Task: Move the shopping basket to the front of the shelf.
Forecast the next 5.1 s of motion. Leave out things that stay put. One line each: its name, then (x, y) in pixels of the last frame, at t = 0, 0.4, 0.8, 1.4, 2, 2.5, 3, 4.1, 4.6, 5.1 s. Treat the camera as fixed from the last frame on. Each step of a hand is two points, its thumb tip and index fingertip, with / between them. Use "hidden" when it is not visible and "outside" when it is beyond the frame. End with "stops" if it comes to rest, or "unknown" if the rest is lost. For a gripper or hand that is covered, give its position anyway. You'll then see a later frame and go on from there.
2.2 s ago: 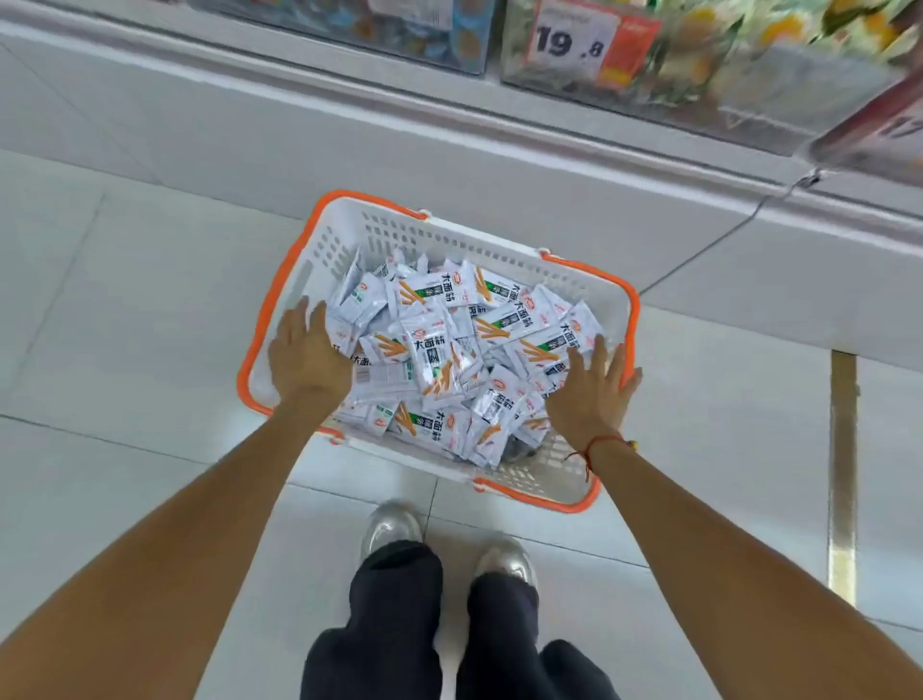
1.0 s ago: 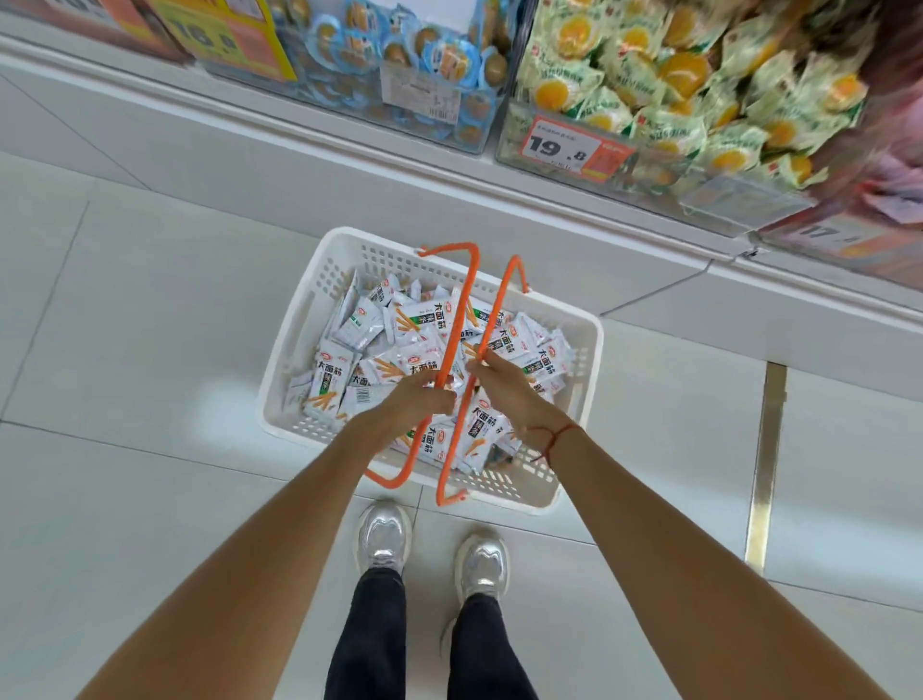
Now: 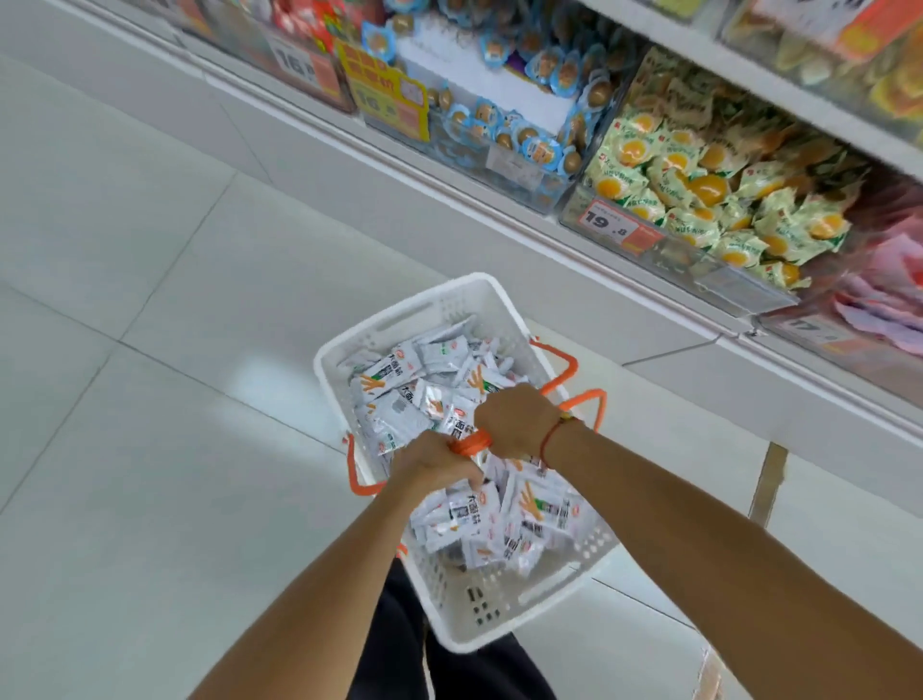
white shopping basket with orange handles: (469, 462) (450, 568) (124, 633) outside outside outside outside outside outside outside
left hand: (479, 486)/(461, 472) (426, 560)/(398, 555) (3, 644)/outside outside outside outside outside outside outside outside
right hand: (496, 426)/(498, 434) (442, 524)/(470, 531) (45, 534)/(5, 544) outside outside outside outside outside outside outside

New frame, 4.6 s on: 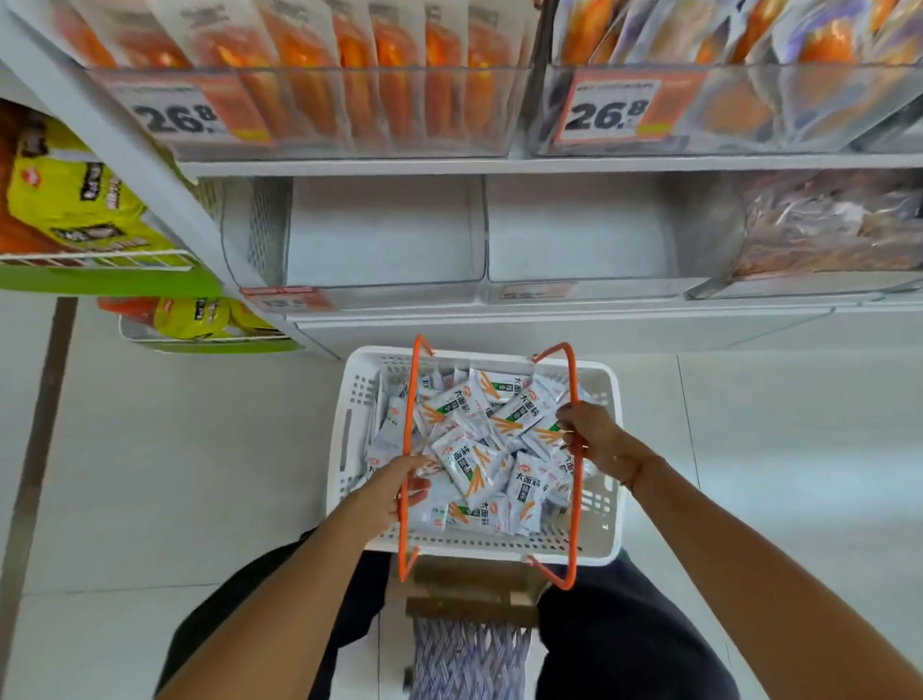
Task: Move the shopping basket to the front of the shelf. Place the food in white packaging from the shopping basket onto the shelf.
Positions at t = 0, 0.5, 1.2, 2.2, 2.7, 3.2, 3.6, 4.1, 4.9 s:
white shopping basket with orange handles: (476, 455) (485, 422) (484, 434) stops
stack of white snack packets: hidden hidden hidden (457, 375) (417, 380) (415, 394) (433, 393) (413, 406) (431, 407)
left hand: (430, 460)/(429, 468) (430, 431)/(427, 445) (377, 421)/(357, 387) (446, 385)/(443, 367) (417, 379)/(412, 368) (411, 390)/(406, 378) (416, 383)/(431, 378) (405, 402)/(416, 403) (429, 403)/(437, 401)
right hand: (561, 420)/(567, 419) (554, 387)/(551, 377) (579, 403)/(603, 365) (468, 383)/(475, 377) (453, 416)/(469, 411) (473, 394)/(473, 381) (432, 385)/(437, 374) (466, 435)/(462, 412) (436, 412)/(439, 395)

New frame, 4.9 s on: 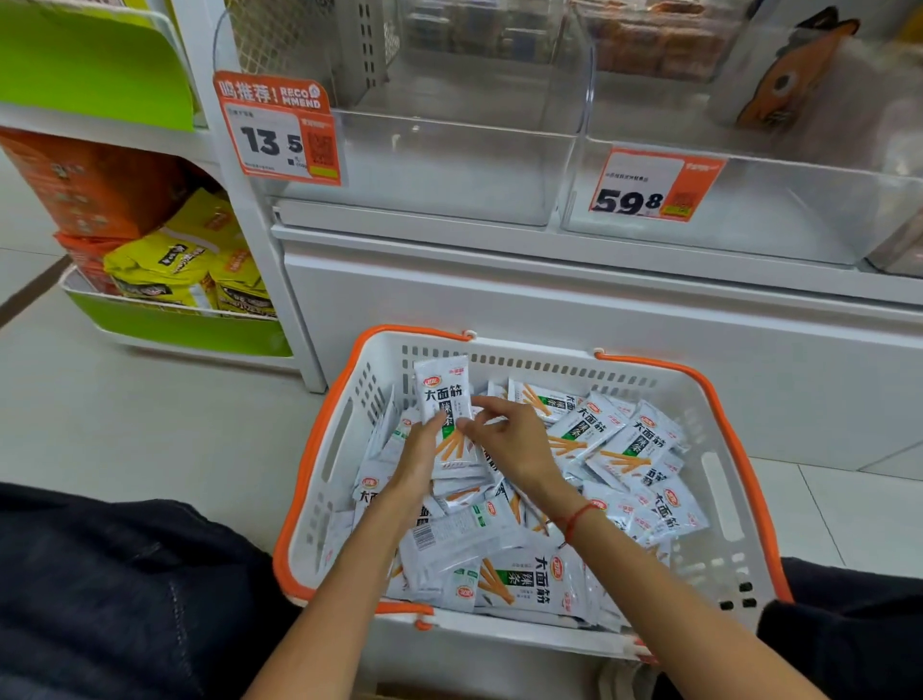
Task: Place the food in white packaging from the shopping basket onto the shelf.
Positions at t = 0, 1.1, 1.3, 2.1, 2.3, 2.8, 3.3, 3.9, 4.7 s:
stack of white snack packets: (448, 416) (414, 414) (439, 419) (463, 362) (456, 313) (416, 57) (395, 79) (365, 81) (348, 75)
left hand: (446, 408)/(459, 414) (407, 417)/(418, 414) (434, 421)/(444, 417) (466, 350)/(458, 352) (443, 311)/(466, 306) (379, 7)/(408, 51) (372, 67)/(384, 75) (337, 66)/(332, 55) (322, 69)/(344, 51)
right hand: (457, 415)/(465, 397) (496, 421)/(502, 411) (504, 407)/(496, 397) (479, 365)/(463, 381) (463, 328)/(440, 308) (415, 6)/(403, 37) (395, 73)/(399, 75) (363, 78)/(379, 76) (382, 73)/(366, 68)

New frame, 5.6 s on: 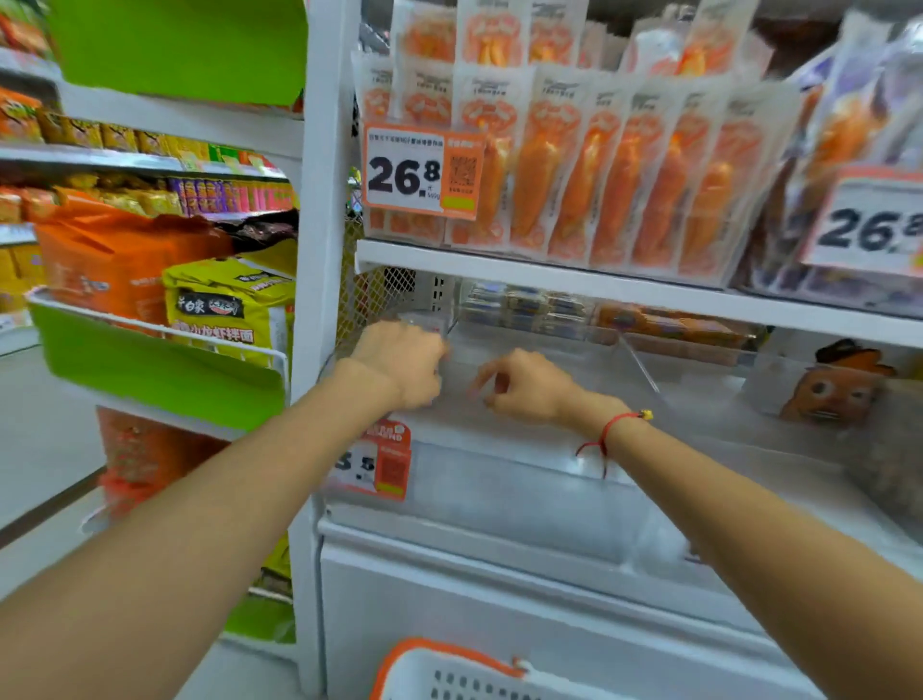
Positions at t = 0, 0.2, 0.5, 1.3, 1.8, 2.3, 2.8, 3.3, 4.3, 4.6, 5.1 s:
left hand: (437, 365)/(442, 351) (485, 401)/(497, 390) (527, 594)/(539, 578) outside outside outside outside outside outside outside outside
right hand: (488, 398)/(469, 390) (539, 452)/(509, 453) (595, 688)/(569, 679) outside outside outside outside outside outside outside outside

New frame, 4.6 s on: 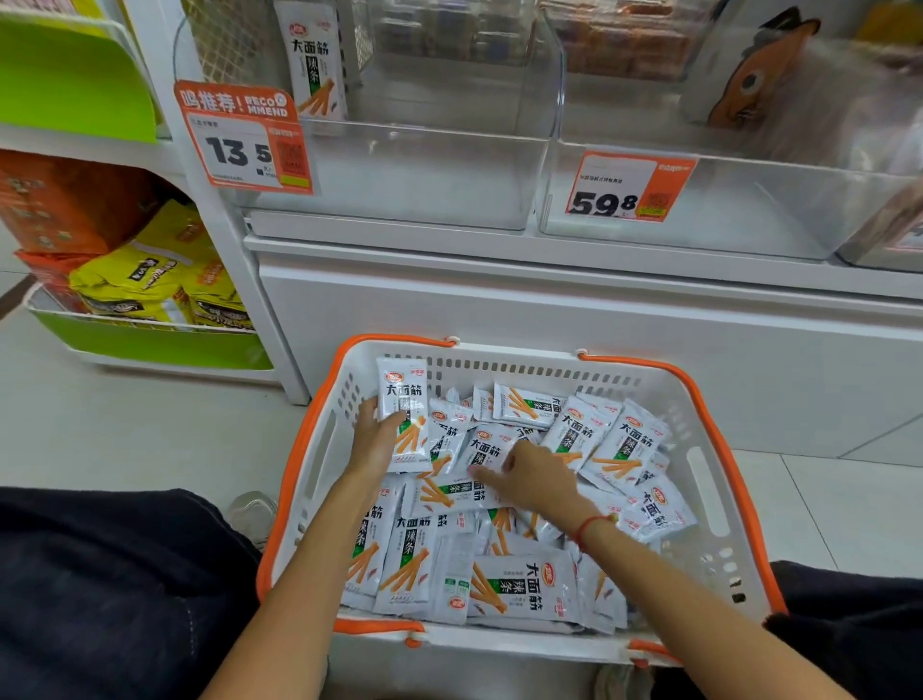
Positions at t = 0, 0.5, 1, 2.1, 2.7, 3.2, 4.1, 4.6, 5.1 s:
stack of white snack packets: (405, 414) (458, 426) (491, 444) (482, 426) (432, 291) (346, 22) (313, 82) (306, 80) (305, 80)
left hand: (402, 408)/(391, 393) (446, 416)/(448, 396) (494, 432)/(482, 415) (450, 411)/(476, 421) (423, 289)/(463, 282) outside/(325, 18) (301, 84)/(299, 80) (291, 82)/(314, 70) (279, 87)/(293, 80)
right hand: (473, 473)/(507, 483) (510, 433)/(508, 408) (503, 407)/(512, 384) (483, 407)/(501, 407) (430, 290)/(418, 290) (340, 12)/(336, 32) (310, 91)/(324, 91) (326, 104)/(338, 85) (317, 114)/(324, 94)

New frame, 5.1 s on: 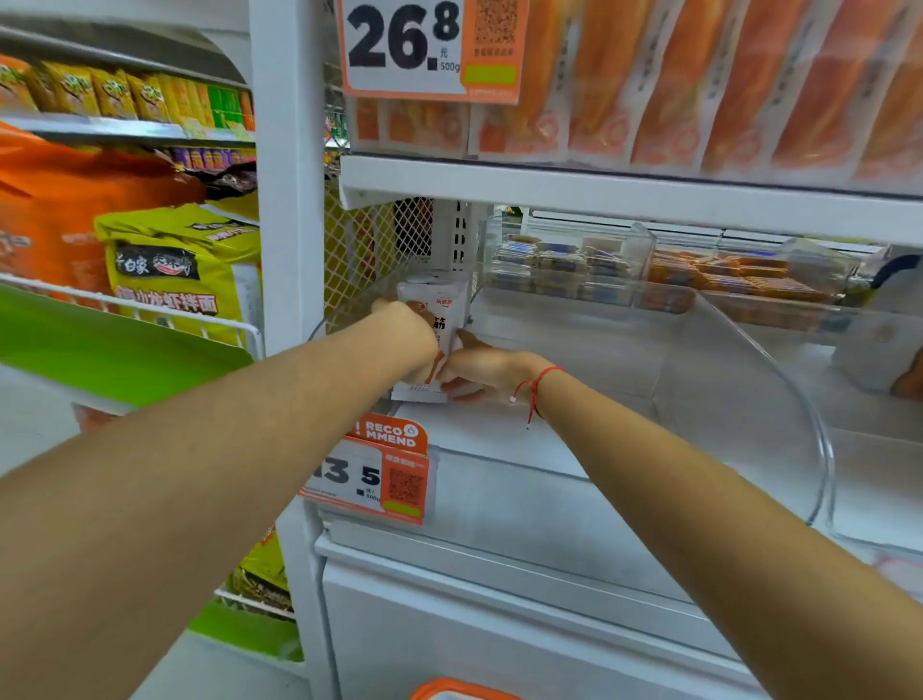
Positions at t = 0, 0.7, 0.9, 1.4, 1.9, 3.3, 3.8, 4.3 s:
left hand: (400, 356)/(414, 341) (519, 424)/(551, 401) (566, 697)/(588, 671) outside outside outside outside outside
right hand: (433, 379)/(442, 350) (622, 482)/(590, 478) outside outside outside outside outside outside

